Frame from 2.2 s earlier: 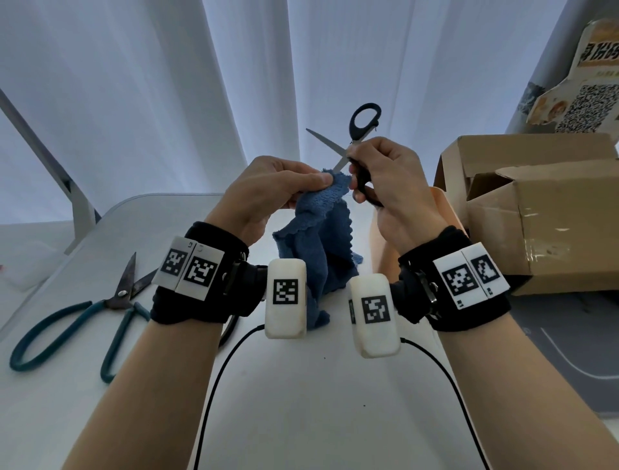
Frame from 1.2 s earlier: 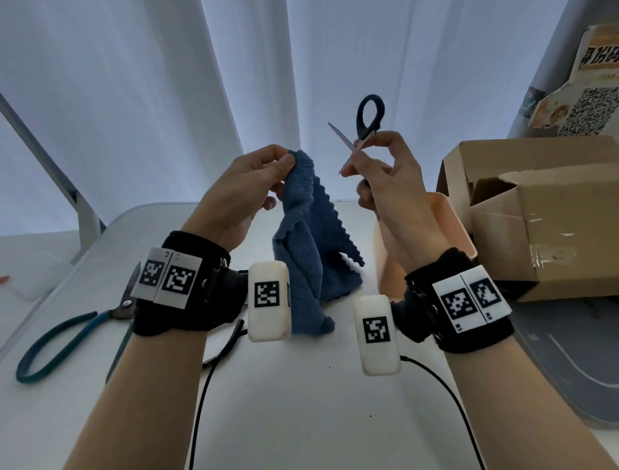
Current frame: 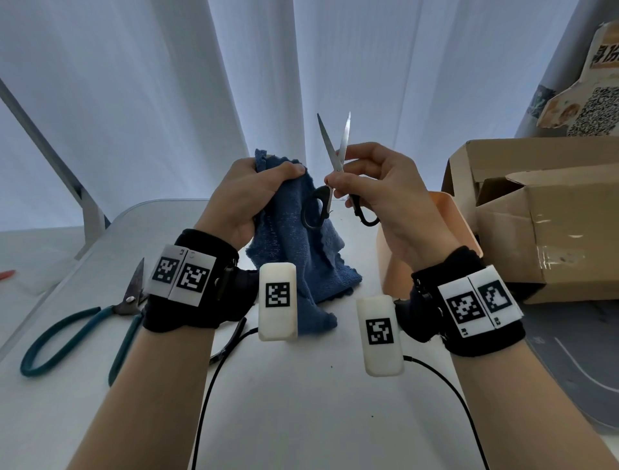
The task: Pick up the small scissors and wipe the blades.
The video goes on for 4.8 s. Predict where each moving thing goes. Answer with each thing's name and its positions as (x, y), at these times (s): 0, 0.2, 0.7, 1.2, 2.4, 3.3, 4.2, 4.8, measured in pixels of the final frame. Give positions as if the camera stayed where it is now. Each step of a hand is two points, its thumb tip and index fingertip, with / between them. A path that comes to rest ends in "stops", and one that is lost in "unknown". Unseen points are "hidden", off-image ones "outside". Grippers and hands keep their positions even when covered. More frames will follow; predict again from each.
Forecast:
small black-handled scissors: (339, 169) (334, 174) (339, 182) (341, 186) (343, 171) (339, 171) (336, 168) (333, 172)
blue cloth: (300, 237) (299, 240) (307, 243) (317, 248) (314, 241) stops
left hand: (305, 167)/(301, 173) (305, 164)/(301, 171) (319, 153)/(320, 179) (317, 172)/(323, 171) (326, 168)/(327, 177) (324, 178)/(330, 176) (322, 173)/(324, 180) (320, 166)/(329, 179)
right hand: (331, 177)/(339, 157) (326, 185)/(336, 172) (328, 198)/(342, 181) (330, 200)/(344, 187) (335, 177)/(347, 171) (336, 176)/(340, 169) (330, 181)/(331, 170) (332, 188)/(330, 176)

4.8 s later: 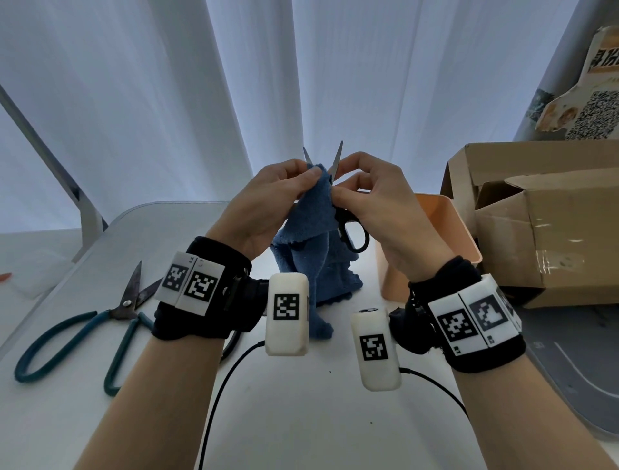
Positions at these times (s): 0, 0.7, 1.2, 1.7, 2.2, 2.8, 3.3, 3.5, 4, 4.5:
small black-handled scissors: (332, 175) (332, 178) (331, 178) (331, 181) (331, 180) (351, 167) (330, 177) (331, 178) (347, 172) (329, 157)
blue cloth: (312, 242) (311, 239) (310, 239) (309, 237) (309, 236) (297, 238) (314, 242) (315, 245) (319, 239) (315, 242)
left hand: (318, 170)/(327, 182) (311, 162)/(320, 175) (305, 161)/(311, 172) (300, 162)/(307, 169) (298, 159)/(308, 166) (289, 152)/(297, 167) (309, 161)/(322, 169) (310, 163)/(323, 176) (310, 178)/(329, 170) (324, 180)/(331, 181)
right hand: (331, 192)/(329, 179) (327, 190)/(330, 182) (327, 190)/(330, 182) (330, 192)/(331, 184) (331, 194)/(331, 186) (353, 176)/(357, 160) (337, 173)/(329, 176) (331, 179)/(335, 171) (341, 184)/(355, 163) (329, 191)/(335, 171)

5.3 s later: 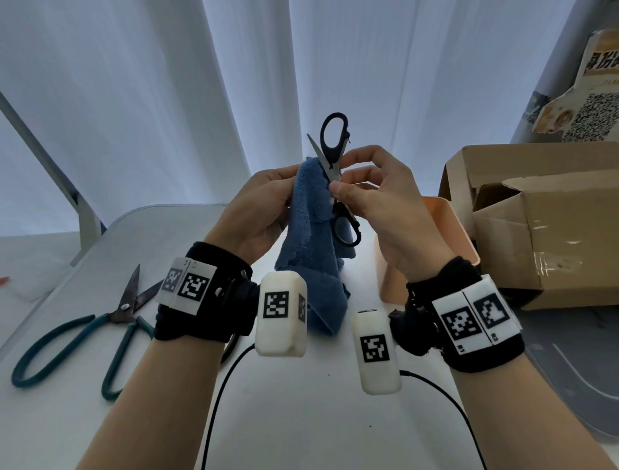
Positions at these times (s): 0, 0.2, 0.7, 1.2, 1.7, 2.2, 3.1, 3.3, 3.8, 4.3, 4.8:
left hand: (312, 178)/(330, 177) (319, 180)/(330, 184) (323, 185)/(333, 188) (321, 187)/(323, 192) (323, 186)/(314, 189) (325, 189)/(322, 184) (324, 188)/(326, 184) (324, 191)/(332, 184) (325, 184)/(328, 187) (324, 183)/(330, 183) (322, 184)/(330, 179)
right hand: (329, 185)/(339, 165) (323, 190)/(331, 168) (331, 198)/(338, 162) (325, 200)/(333, 165) (325, 199)/(330, 166) (326, 196)/(330, 165) (327, 196)/(332, 164) (327, 198)/(334, 165) (331, 197)/(330, 168) (328, 196)/(330, 167) (333, 197)/(331, 167)

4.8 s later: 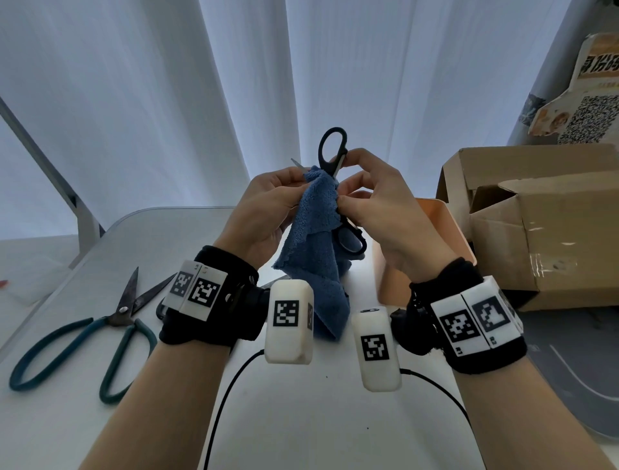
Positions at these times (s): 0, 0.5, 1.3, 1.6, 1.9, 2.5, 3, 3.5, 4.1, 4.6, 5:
small black-handled scissors: (332, 172) (326, 182) (333, 190) (331, 191) (349, 178) (333, 188) (326, 193) (330, 193) (328, 194) (325, 196) (329, 193)
blue cloth: (313, 250) (308, 245) (312, 252) (302, 243) (299, 250) (323, 255) (327, 258) (325, 259) (323, 259) stops
left hand: (319, 186)/(327, 182) (298, 174)/(302, 168) (305, 179)/(298, 162) (282, 164)/(269, 152) (275, 176)/(274, 169) (319, 184)/(323, 191) (314, 195)/(286, 184) (317, 190)/(285, 184) (317, 193)/(283, 184) (303, 180)/(276, 176) (315, 186)/(290, 177)
right hand: (330, 200)/(327, 170) (323, 198)/(322, 169) (331, 206)/(325, 177) (331, 202)/(324, 174) (344, 187)/(348, 159) (328, 194)/(337, 168) (323, 207)/(329, 181) stops

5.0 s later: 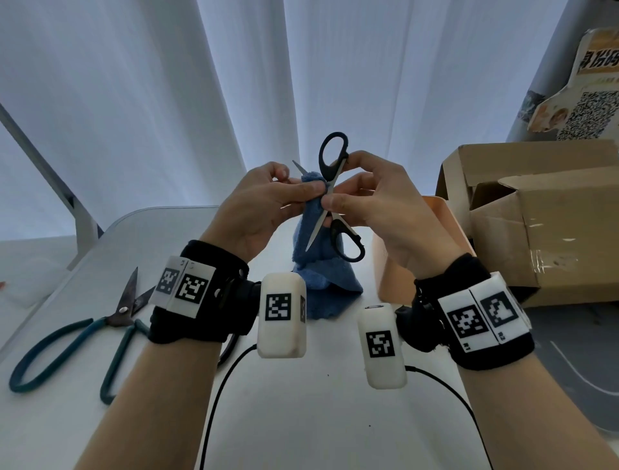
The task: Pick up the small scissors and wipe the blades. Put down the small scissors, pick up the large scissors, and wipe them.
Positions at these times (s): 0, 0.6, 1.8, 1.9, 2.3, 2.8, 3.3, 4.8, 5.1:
small black-handled scissors: (329, 191) (323, 194) (350, 182) (358, 170) (343, 184) (357, 174) (380, 160) (351, 170) (419, 212)
blue cloth: (320, 254) (320, 250) (312, 232) (306, 235) (316, 249) (316, 251) (321, 266) (346, 271) (346, 271)
left hand: (314, 184)/(289, 175) (307, 177)/(279, 167) (279, 153)/(253, 162) (288, 158)/(263, 163) (340, 202)/(306, 191) (330, 217)/(297, 197) (338, 238)/(327, 233) (345, 186)/(331, 182) (408, 218)/(395, 216)
right hand: (324, 200)/(328, 176) (320, 202)/(325, 176) (345, 187)/(339, 159) (351, 177)/(347, 149) (335, 184)/(339, 159) (358, 173)/(363, 144) (377, 155)/(396, 135) (359, 180)/(373, 164) (427, 203)/(433, 206)

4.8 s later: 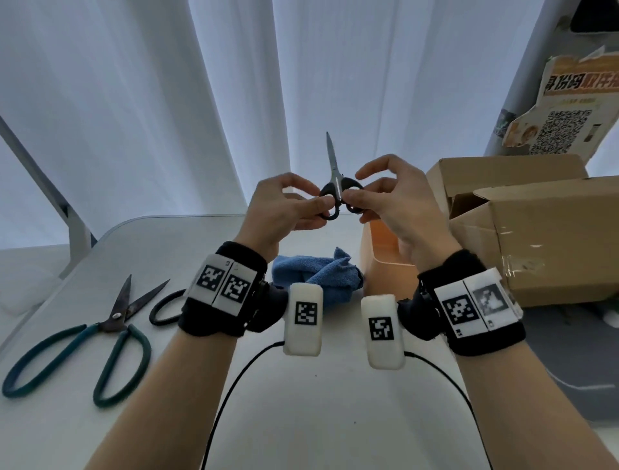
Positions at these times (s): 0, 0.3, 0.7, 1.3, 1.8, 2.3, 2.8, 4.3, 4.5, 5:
small black-handled scissors: (337, 182) (401, 222) (411, 261) hidden hidden hidden hidden hidden hidden hidden
blue cloth: (321, 274) (321, 274) (321, 274) (321, 274) (321, 274) (321, 274) (321, 274) (321, 274) (321, 274) (298, 289)
large black scissors: (174, 307) (174, 307) (174, 307) (174, 307) (174, 307) (209, 326) (216, 318) (231, 214) (232, 207) (234, 193)
left hand: (331, 197)/(319, 194) (390, 227)/(379, 225) (401, 245)/(387, 250) (383, 235)/(373, 236) (219, 313)/(220, 295) (191, 331)/(191, 303) (214, 305)/(204, 281) (244, 201)/(251, 205) (242, 198)/(247, 200) (241, 186)/(247, 186)
right hand: (345, 192)/(358, 177) (407, 213)/(413, 216) (420, 244)/(418, 257) (393, 212)/(388, 223) (257, 295)/(256, 296) (251, 316)/(254, 319) (227, 306)/(233, 328) (285, 204)/(250, 237) (312, 222)/(293, 259) (316, 257)/(304, 261)

